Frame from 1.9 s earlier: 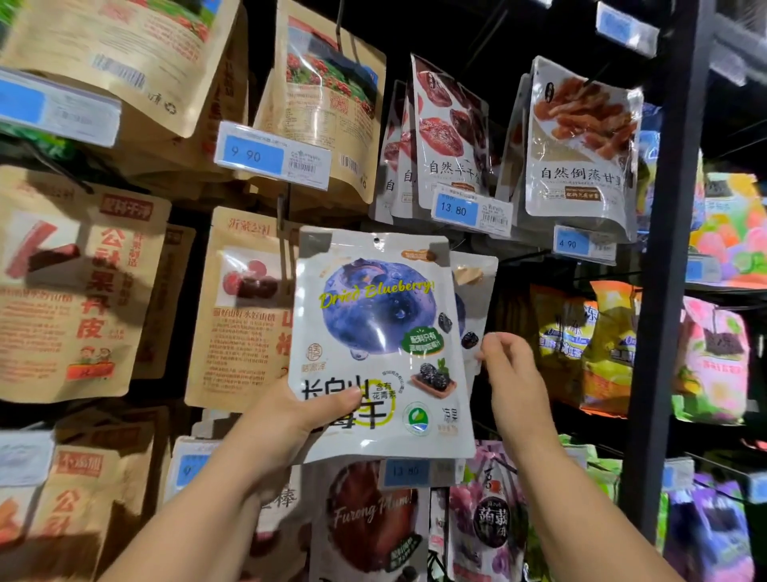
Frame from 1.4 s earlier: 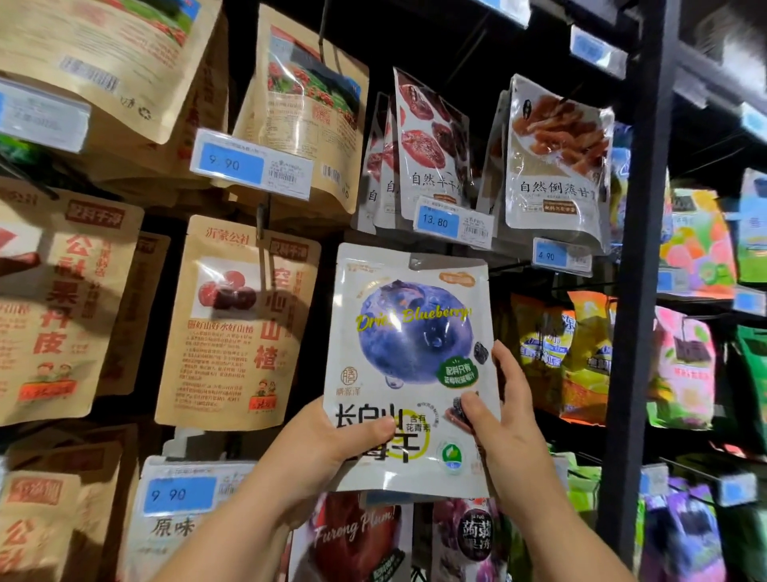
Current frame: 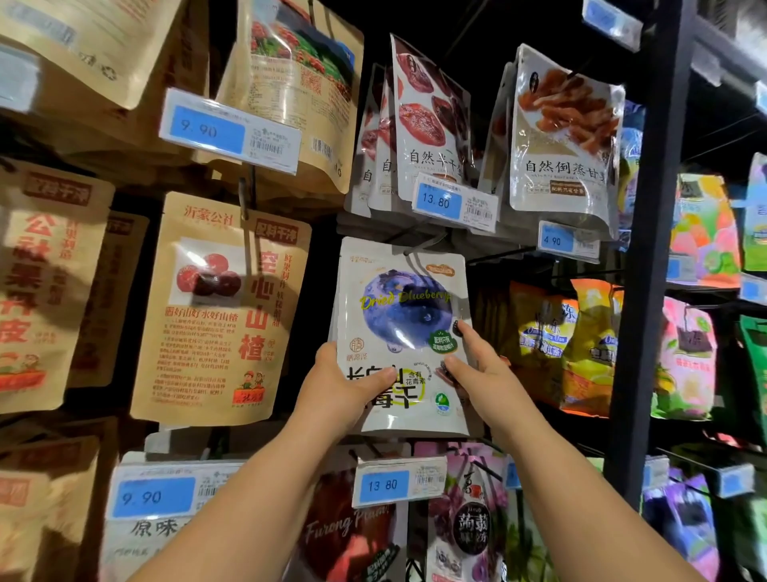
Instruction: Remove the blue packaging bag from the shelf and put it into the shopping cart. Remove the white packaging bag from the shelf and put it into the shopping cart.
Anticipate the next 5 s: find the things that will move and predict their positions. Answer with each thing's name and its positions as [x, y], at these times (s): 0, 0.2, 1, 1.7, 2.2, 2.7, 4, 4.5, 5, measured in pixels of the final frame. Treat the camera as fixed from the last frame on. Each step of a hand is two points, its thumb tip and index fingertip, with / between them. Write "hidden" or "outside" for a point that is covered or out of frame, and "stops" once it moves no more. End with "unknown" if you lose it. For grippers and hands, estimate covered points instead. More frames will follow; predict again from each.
dried blueberry pouch: [404, 337] [398, 335] [370, 365] stops
left hand: [394, 371]/[360, 352] [390, 377]/[352, 352] outside unknown
right hand: [439, 355]/[453, 314] [424, 358]/[448, 324] [615, 571]/[607, 544] unknown

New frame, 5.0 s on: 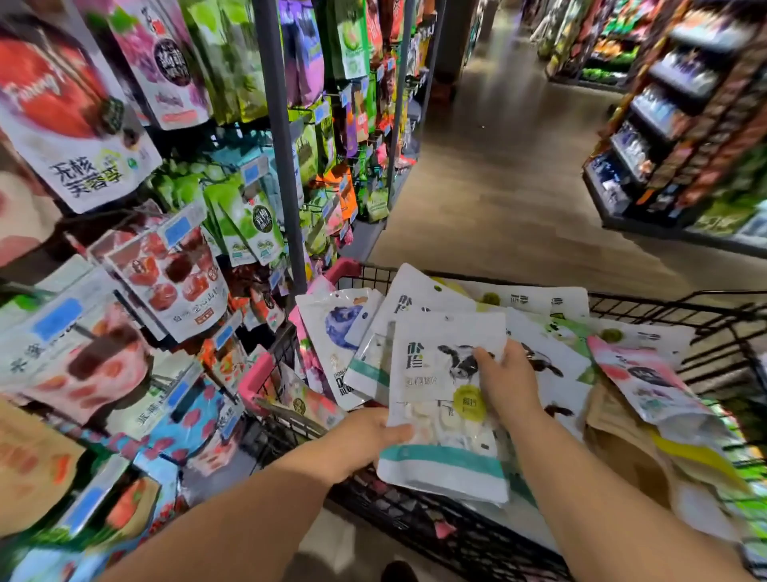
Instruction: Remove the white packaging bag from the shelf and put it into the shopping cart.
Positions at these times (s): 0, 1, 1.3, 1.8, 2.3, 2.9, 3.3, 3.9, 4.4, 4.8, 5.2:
white cow-print milk candy pouch: [446, 402] [364, 449] [369, 451] [355, 437] [222, 372] hidden hidden hidden hidden hidden hidden
white cow-print milk candy pouch: [545, 358] [501, 433] [504, 419] [498, 378] [394, 323] outside hidden hidden hidden hidden hidden
left hand: [416, 426]/[414, 432] [343, 492]/[340, 511] [342, 494]/[338, 495] [337, 477]/[332, 479] [182, 458]/[217, 479] unknown
right hand: [476, 346]/[484, 340] [492, 437]/[557, 427] [507, 431]/[527, 432] [532, 382]/[527, 375] [441, 310]/[436, 314] [42, 244]/[3, 242] unknown

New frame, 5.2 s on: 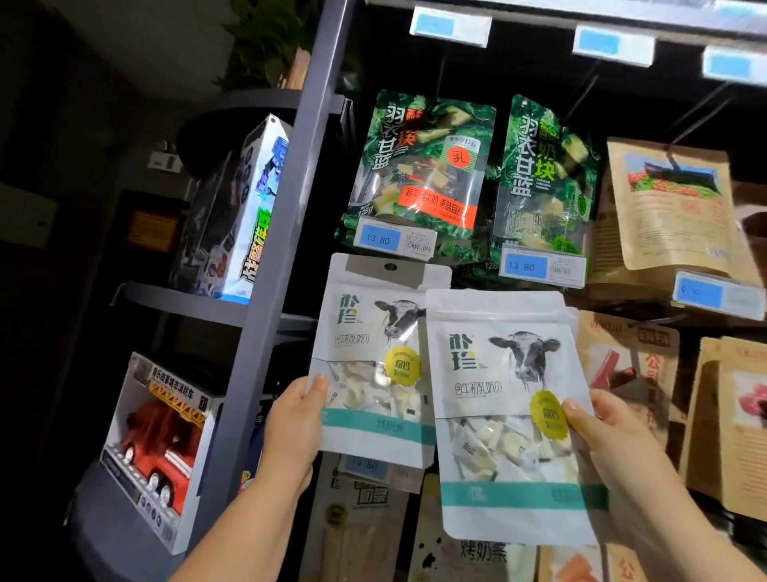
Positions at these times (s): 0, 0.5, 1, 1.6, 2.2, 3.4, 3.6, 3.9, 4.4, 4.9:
white cow-print milk candy pouch: [378, 358] [357, 353] hidden hidden hidden hidden hidden hidden hidden hidden
white cow-print milk candy pouch: [513, 414] [460, 377] [407, 366] [389, 361] [380, 355] hidden hidden hidden hidden hidden
left hand: [321, 376]/[336, 383] [325, 365]/[336, 373] [337, 318]/[360, 330] [377, 341]/[360, 339] [373, 366]/[349, 353] outside unknown
right hand: [561, 401]/[545, 393] [506, 365]/[498, 360] [448, 348]/[451, 341] [436, 353]/[432, 352] [400, 377]/[417, 370] outside unknown

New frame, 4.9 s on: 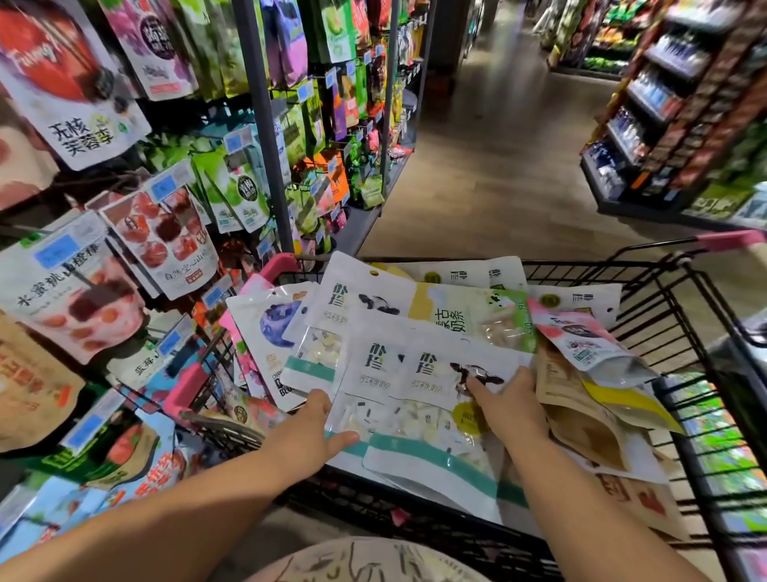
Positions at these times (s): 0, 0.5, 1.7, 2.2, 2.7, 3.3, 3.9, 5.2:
white cow-print milk candy pouch: [441, 416] [428, 405] [396, 368] [366, 352] [336, 364] [324, 362] [105, 312] hidden
white cow-print milk candy pouch: [368, 386] [368, 386] [368, 386] [368, 386] [453, 412] [444, 386] [310, 245] hidden
left hand: [357, 431]/[326, 410] [347, 437]/[331, 422] [372, 415]/[351, 400] [358, 393]/[357, 377] [344, 402]/[331, 389] [331, 383]/[313, 381] [111, 354]/[120, 339] unknown
right hand: [468, 375]/[516, 368] [468, 367]/[516, 357] [421, 350]/[413, 343] [410, 325]/[407, 328] [450, 404]/[488, 395] [446, 410]/[449, 389] [324, 287]/[335, 260] unknown

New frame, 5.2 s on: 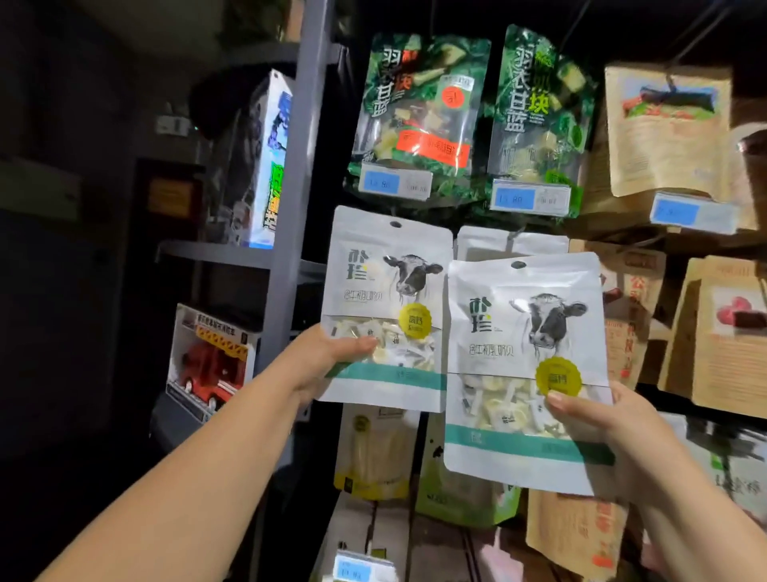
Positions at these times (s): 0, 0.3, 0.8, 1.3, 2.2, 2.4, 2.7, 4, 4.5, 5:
white cow-print milk candy pouch: [386, 308] [384, 292] [383, 284] [366, 285] hidden hidden hidden hidden hidden hidden
white cow-print milk candy pouch: [527, 372] [522, 358] [506, 332] [457, 318] [400, 303] [402, 300] [400, 296] [379, 287] stops
left hand: [377, 348]/[380, 327] [376, 322]/[375, 305] [379, 306]/[376, 300] [370, 292]/[362, 295] [381, 276]/[383, 262] [383, 275]/[384, 259] [383, 270]/[382, 259] [456, 331]/[453, 312] outside unknown
right hand: [535, 406]/[543, 383] [530, 372]/[538, 359] [512, 347]/[517, 331] [467, 320]/[477, 318] [409, 305]/[416, 292] [409, 303]/[419, 291] [404, 293]/[415, 295] [474, 354]/[486, 339] outside unknown

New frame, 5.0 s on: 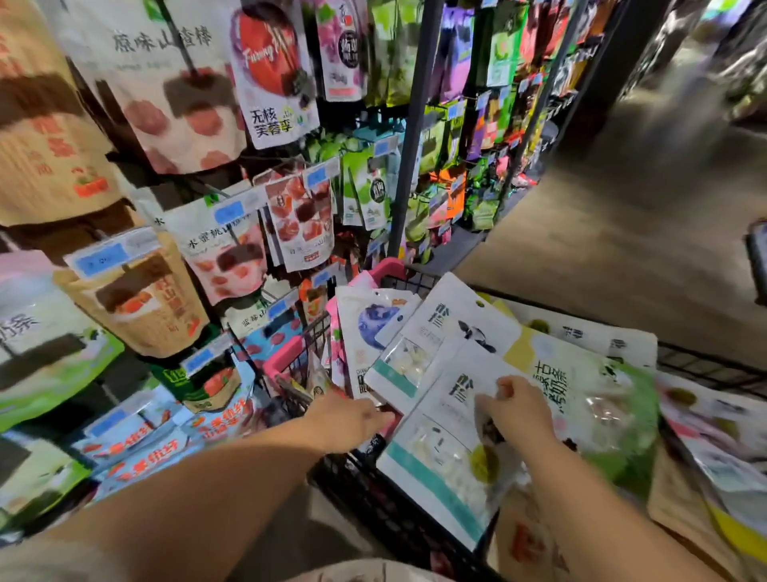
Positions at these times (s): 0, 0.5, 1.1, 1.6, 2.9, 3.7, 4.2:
white cow-print milk candy pouch: [453, 438] [466, 437] [454, 397] [388, 374] [346, 336] [43, 226] outside
white cow-print milk candy pouch: hidden hidden [450, 527] [458, 460] [442, 397] [252, 153] outside
left hand: [394, 413]/[371, 430] [418, 456]/[394, 450] [413, 463]/[416, 437] [383, 425]/[388, 404] [353, 381]/[355, 361] [78, 312]/[56, 282] outside
right hand: [475, 394]/[496, 387] [514, 437]/[555, 436] [477, 423]/[485, 409] [507, 423]/[507, 442] [449, 404]/[458, 403] [299, 183]/[296, 180] outside

